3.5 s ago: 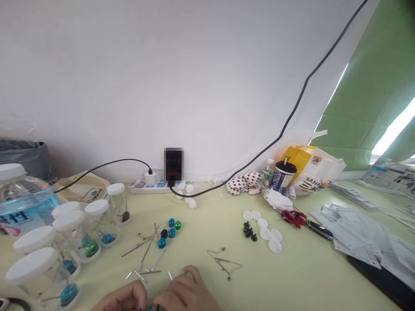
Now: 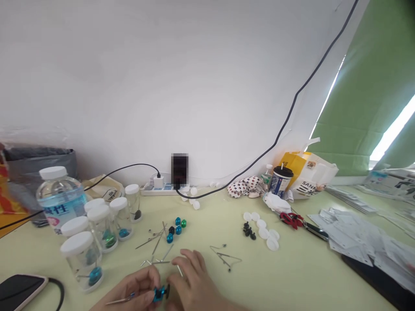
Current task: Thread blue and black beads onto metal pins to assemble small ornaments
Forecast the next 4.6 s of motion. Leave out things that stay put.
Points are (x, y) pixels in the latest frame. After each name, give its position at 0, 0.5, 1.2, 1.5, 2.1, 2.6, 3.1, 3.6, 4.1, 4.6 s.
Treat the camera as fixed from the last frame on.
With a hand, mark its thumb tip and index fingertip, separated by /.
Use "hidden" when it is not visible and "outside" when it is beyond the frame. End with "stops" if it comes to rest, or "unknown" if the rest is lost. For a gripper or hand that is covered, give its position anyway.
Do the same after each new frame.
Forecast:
blue bead ornament on metal pin: hidden (159, 294) (172, 281) (176, 281) (175, 270) (181, 282) (175, 273) (178, 267) (174, 269) (175, 270)
right hand: (168, 305)/(168, 285) outside/(163, 300) (181, 266)/(179, 264) (183, 270)/(182, 263) (180, 265)/(182, 262) (188, 253)/(185, 299) (181, 268)/(178, 286) (183, 262)/(180, 273) (178, 276)/(179, 268) (177, 272)/(179, 262)

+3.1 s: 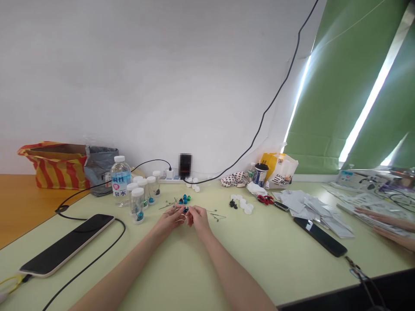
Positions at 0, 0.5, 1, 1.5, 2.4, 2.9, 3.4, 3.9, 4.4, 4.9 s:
right hand: (189, 206)/(187, 216) (190, 205)/(188, 214) (188, 211)/(187, 210) (187, 210)/(187, 209) (186, 209)/(187, 214) (187, 207)/(188, 218) (197, 201)/(194, 209) (232, 197)/(232, 199) (218, 203)/(219, 206) (242, 202)/(243, 198)

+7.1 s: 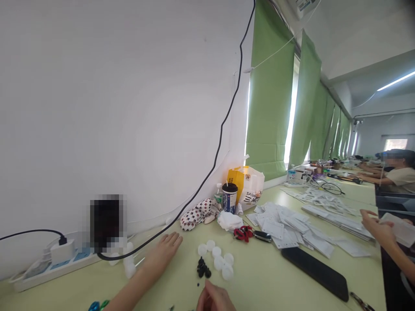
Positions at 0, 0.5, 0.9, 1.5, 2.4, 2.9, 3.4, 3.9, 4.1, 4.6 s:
blue bead ornament on metal pin: hidden (194, 288) outside outside outside outside outside outside outside hidden
clear plastic jar with white base: hidden (134, 304) outside hidden outside outside outside outside outside outside
left hand: (170, 249)/(184, 243) (159, 297)/(166, 272) outside outside outside outside outside outside outside outside

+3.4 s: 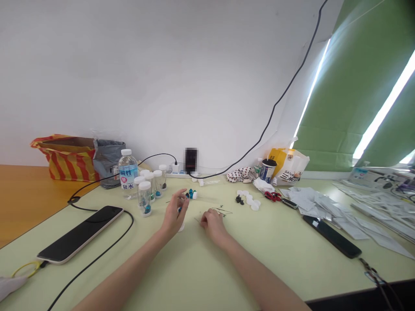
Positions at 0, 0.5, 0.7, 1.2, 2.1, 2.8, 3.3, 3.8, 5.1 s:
blue bead ornament on metal pin: (179, 210) (182, 212) (183, 212) (182, 213) (183, 213) (183, 211) (183, 213) hidden (180, 224)
clear plastic jar with white base: (182, 210) (185, 213) (185, 213) (185, 213) (185, 212) (185, 212) (185, 213) (186, 213) (180, 219)
white round jar lid: hidden hidden hidden hidden hidden hidden hidden (254, 200) (189, 199)
short silver metal rod: (199, 221) (199, 222) (198, 223) (198, 224) (187, 195) hidden hidden hidden hidden
left hand: (187, 201)/(187, 191) (192, 204)/(191, 196) (192, 205)/(191, 197) (192, 205)/(192, 197) (191, 205)/(191, 197) (190, 205)/(192, 194) (191, 205)/(193, 197) (192, 205)/(196, 201) (180, 196)/(190, 206)
right hand: (204, 223)/(202, 224) (209, 225)/(203, 221) (211, 226)/(204, 221) (205, 225)/(199, 226) (188, 192)/(183, 196) (223, 201)/(223, 203) (223, 201)/(225, 204) (249, 203)/(251, 199) (188, 202)/(185, 195)

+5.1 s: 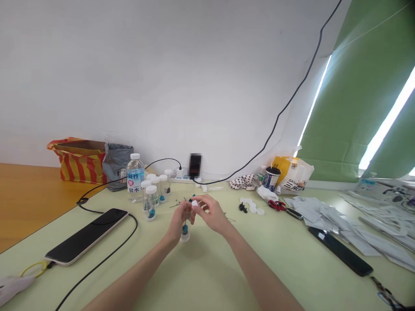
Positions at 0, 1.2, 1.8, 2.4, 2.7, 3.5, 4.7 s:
blue bead ornament on metal pin: (185, 229) (185, 229) (185, 230) (182, 227) hidden hidden (160, 205)
clear plastic jar with white base: (185, 225) (186, 226) (186, 225) (183, 221) (169, 212) hidden (159, 200)
white round jar lid: (195, 204) (189, 209) (188, 209) (184, 204) (170, 197) hidden (159, 186)
left hand: (186, 201)/(195, 212) (190, 200)/(192, 212) (191, 199)/(192, 215) (186, 201)/(190, 204) (174, 197)/(175, 194) (170, 194)/(166, 184) (192, 216)/(195, 204)
right hand: (193, 208)/(191, 200) (187, 217)/(187, 200) (188, 217)/(187, 201) (190, 221)/(193, 201) (208, 209)/(208, 201) (221, 214)/(219, 205) (220, 216)/(217, 202)

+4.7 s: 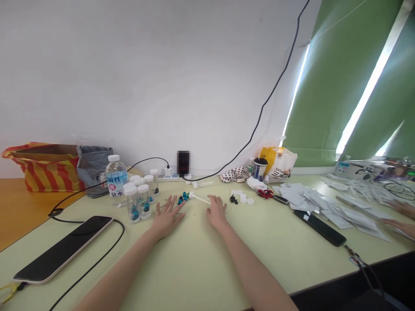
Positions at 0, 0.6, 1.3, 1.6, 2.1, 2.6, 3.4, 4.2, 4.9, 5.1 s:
shiny blue bead: (180, 202) (180, 205) (179, 208) (180, 211) (182, 210) (189, 213) (189, 218) stops
thin metal pin: hidden (211, 209) (207, 212) (206, 213) (208, 208) (202, 208) (194, 206) stops
left hand: (182, 214)/(184, 202) (182, 212)/(184, 206) (182, 210)/(181, 211) (185, 211)/(184, 212) (185, 212)/(185, 208) (191, 218)/(192, 209) (194, 223)/(194, 217) stops
right hand: (211, 210)/(207, 197) (217, 208)/(214, 208) (211, 212)/(208, 213) (211, 212)/(208, 213) (209, 210)/(207, 210) (204, 203)/(199, 203) (199, 205)/(197, 203) stops

